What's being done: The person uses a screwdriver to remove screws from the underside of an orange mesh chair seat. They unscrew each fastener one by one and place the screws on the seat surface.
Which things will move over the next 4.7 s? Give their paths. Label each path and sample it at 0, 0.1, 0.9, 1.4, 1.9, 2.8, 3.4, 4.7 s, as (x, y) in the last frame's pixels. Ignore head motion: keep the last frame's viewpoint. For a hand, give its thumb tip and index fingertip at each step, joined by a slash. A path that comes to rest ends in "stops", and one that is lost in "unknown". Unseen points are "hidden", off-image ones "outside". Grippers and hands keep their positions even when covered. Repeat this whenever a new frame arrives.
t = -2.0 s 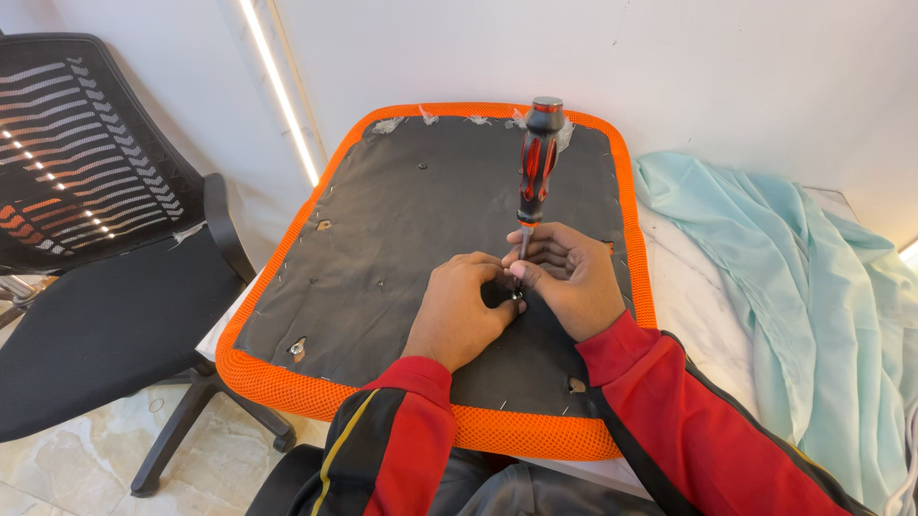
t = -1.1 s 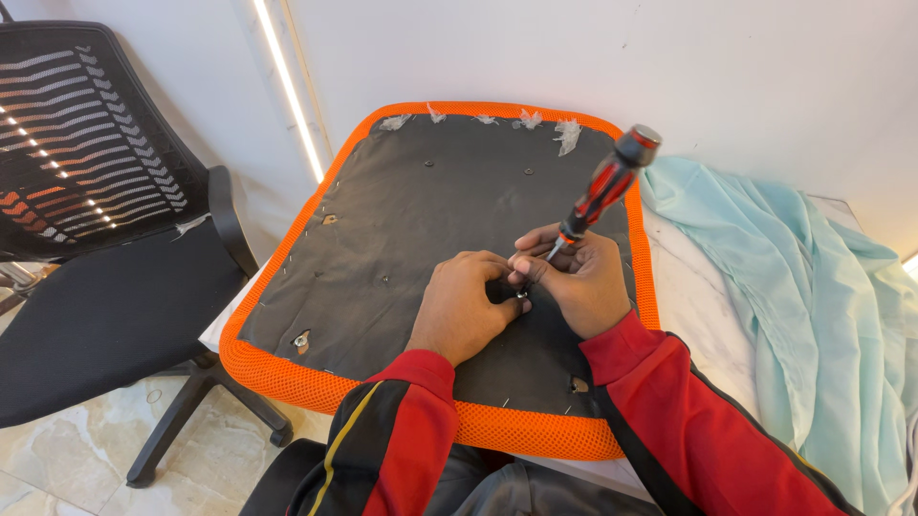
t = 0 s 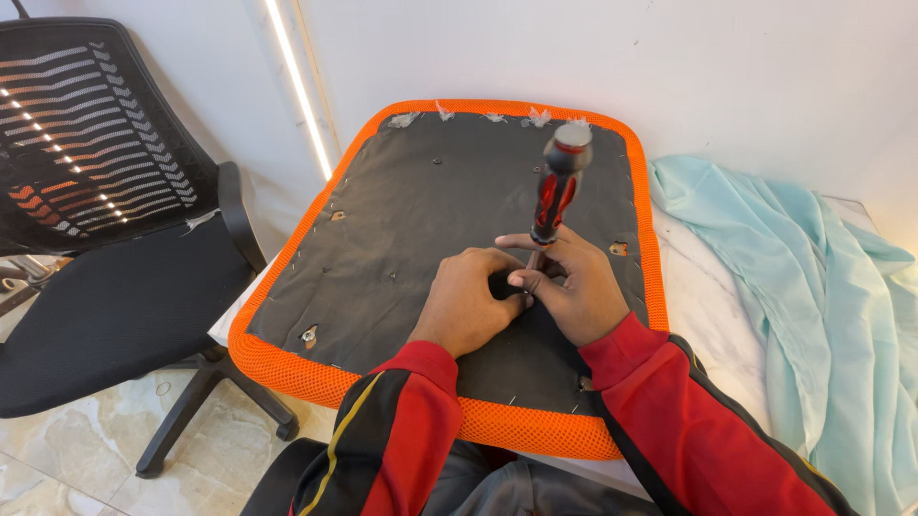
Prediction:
red and black screwdriver: (551, 209) (524, 205) (539, 206) (549, 191) (557, 193) (552, 191) (547, 189) (577, 190)
right hand: (516, 278)/(511, 249) (516, 274)/(520, 252) (525, 268)/(528, 256) (529, 261)/(530, 245) (529, 262)/(530, 245) (530, 262)/(532, 246) (536, 260)/(531, 242) (541, 259)/(536, 241)

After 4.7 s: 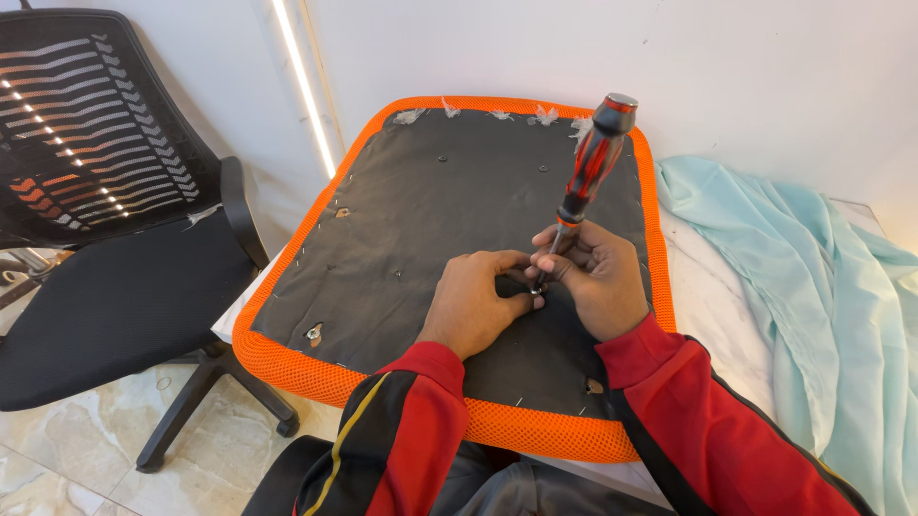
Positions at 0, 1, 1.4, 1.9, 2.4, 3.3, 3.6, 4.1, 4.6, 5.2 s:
red and black screwdriver: (581, 189) (552, 195) (550, 188) (549, 189) (573, 190) (601, 205) (584, 204) (551, 188) (558, 191) (566, 185)
left hand: (541, 300)/(539, 264) (531, 297)/(526, 265) (534, 304)/(524, 279) (525, 303)/(520, 231) (528, 305)/(492, 199) (529, 303)/(506, 211) (524, 299)/(513, 224) (527, 302)/(519, 233) (531, 302)/(523, 234) (527, 300)/(530, 242)

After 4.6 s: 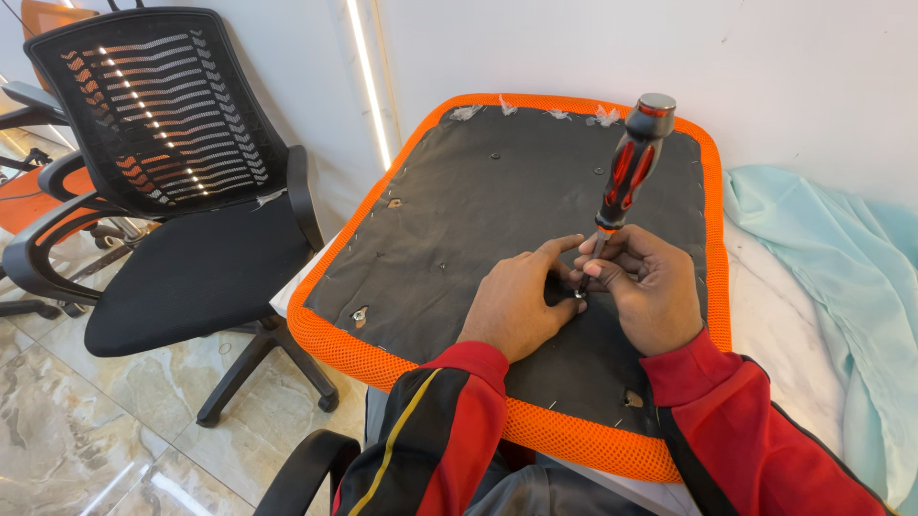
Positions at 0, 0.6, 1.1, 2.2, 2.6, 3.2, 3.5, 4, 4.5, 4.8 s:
red and black screwdriver: (620, 195) (629, 189) (632, 191) (632, 188) (644, 192) (642, 185) (634, 195) (625, 186) (629, 183) (641, 189)
left hand: (582, 307)/(579, 237) (578, 305)/(586, 245) (581, 305)/(585, 254) (588, 303)/(584, 257) (599, 308)/(582, 262) (586, 302)/(588, 259) (591, 308)/(585, 266) (598, 312)/(586, 269) (575, 301)/(582, 262) (589, 308)/(580, 262)

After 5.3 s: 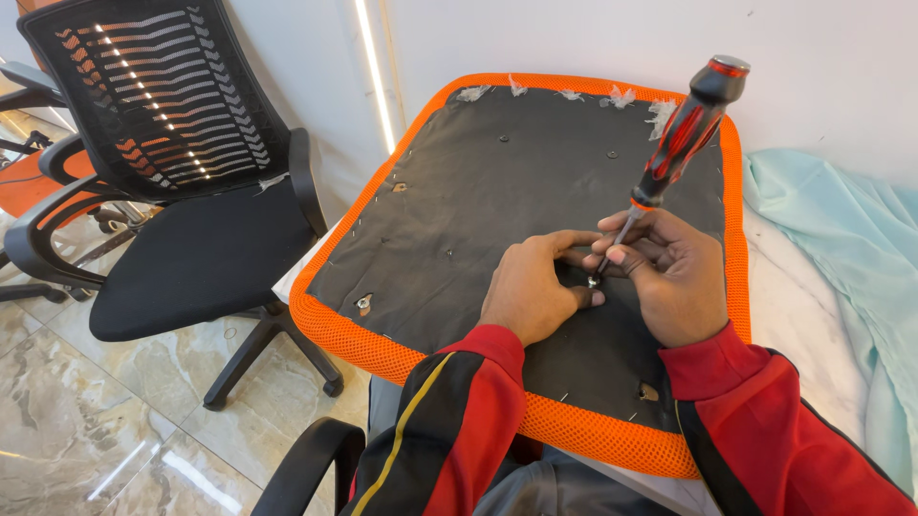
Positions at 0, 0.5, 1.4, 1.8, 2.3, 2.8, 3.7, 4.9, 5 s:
red and black screwdriver: (661, 171) (646, 170) (695, 173) (695, 179) (689, 182) (693, 189) (673, 169) (691, 174) (692, 175)
left hand: (596, 298)/(599, 236) (607, 302)/(591, 253) (589, 283)/(603, 243) (585, 284)/(600, 243) (590, 289)/(596, 246) (602, 296)/(590, 243) (599, 296)/(597, 260) (602, 291)/(603, 252) (605, 293)/(603, 254)
right hand: (612, 251)/(609, 228) (606, 250)/(607, 233) (625, 245)/(625, 229) (621, 241)/(622, 227) (623, 245)/(636, 236) (614, 252)/(620, 228) (621, 243)/(618, 225) (622, 242)/(627, 209) (624, 241)/(628, 207)

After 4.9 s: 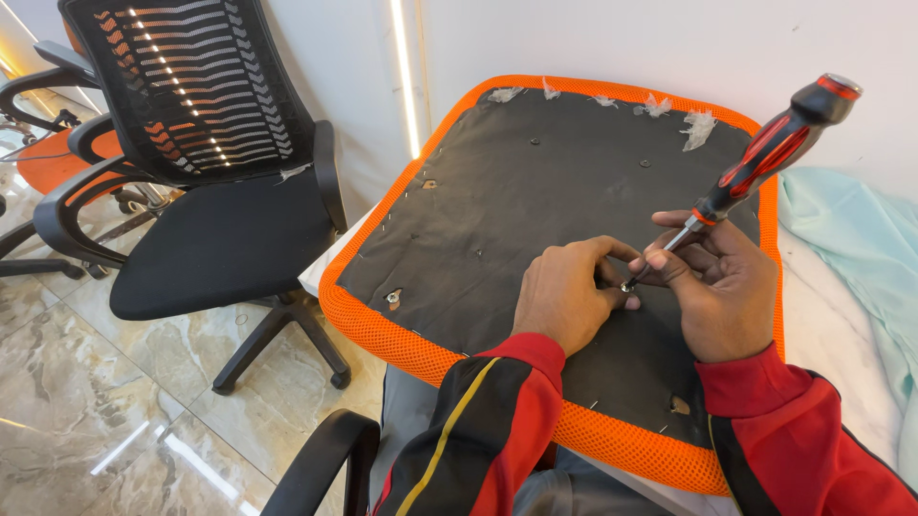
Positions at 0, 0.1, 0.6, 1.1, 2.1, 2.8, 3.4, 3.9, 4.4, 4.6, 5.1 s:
red and black screwdriver: (732, 188) (732, 188) (719, 188) (663, 181) (693, 184) (708, 181) (704, 181) (713, 175) (710, 175) (710, 173) (725, 182)
left hand: (630, 299)/(632, 261) (632, 302)/(633, 263) (627, 299)/(642, 251) (630, 299)/(622, 263) (620, 294)/(626, 247) (617, 293)/(638, 250) (637, 308)/(623, 263) (611, 292)/(632, 256) (631, 302)/(624, 261) (632, 304)/(626, 258) (616, 290)/(625, 258)
right hand: (654, 252)/(661, 218) (656, 251)/(663, 217) (643, 256)/(652, 223) (639, 258)/(633, 235) (645, 256)/(641, 238) (637, 250)/(650, 232) (644, 256)/(649, 234) (650, 253)/(647, 225) (650, 250)/(653, 228) (648, 249)/(651, 225) (646, 252)/(645, 225)

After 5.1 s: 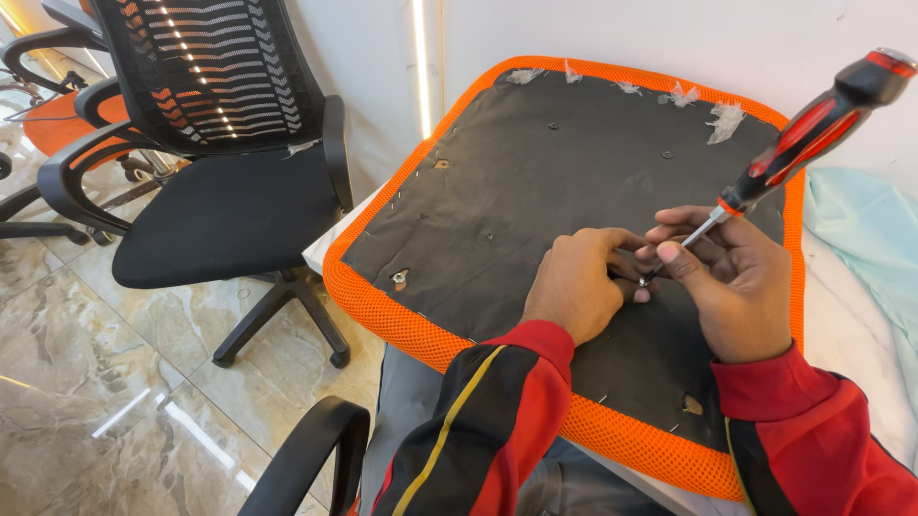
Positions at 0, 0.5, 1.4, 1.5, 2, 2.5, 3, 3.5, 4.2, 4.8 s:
red and black screwdriver: (760, 176) (746, 177) (781, 173) (800, 183) (786, 183) (731, 187) (707, 195) (700, 188) (722, 200) (749, 183)
small silver screw: (643, 282) (646, 274) (642, 272) (644, 265) (602, 221) (615, 233) stops
left hand: (634, 285)/(646, 253) (651, 293)/(643, 252) (647, 286)/(633, 269) (651, 279)/(635, 265) (604, 229)/(608, 205) (620, 232)/(625, 218) (613, 242)/(630, 225) (611, 243)/(627, 223) (619, 242)/(631, 228) (611, 236)/(630, 220)
right hand: (670, 247)/(670, 219) (672, 247)/(685, 229) (685, 239)/(695, 221) (692, 235)/(707, 218) (689, 242)/(697, 226) (665, 255)/(668, 241) (650, 273)/(652, 254) (644, 269)/(648, 246) (655, 267)/(662, 234) (675, 251)/(678, 225)

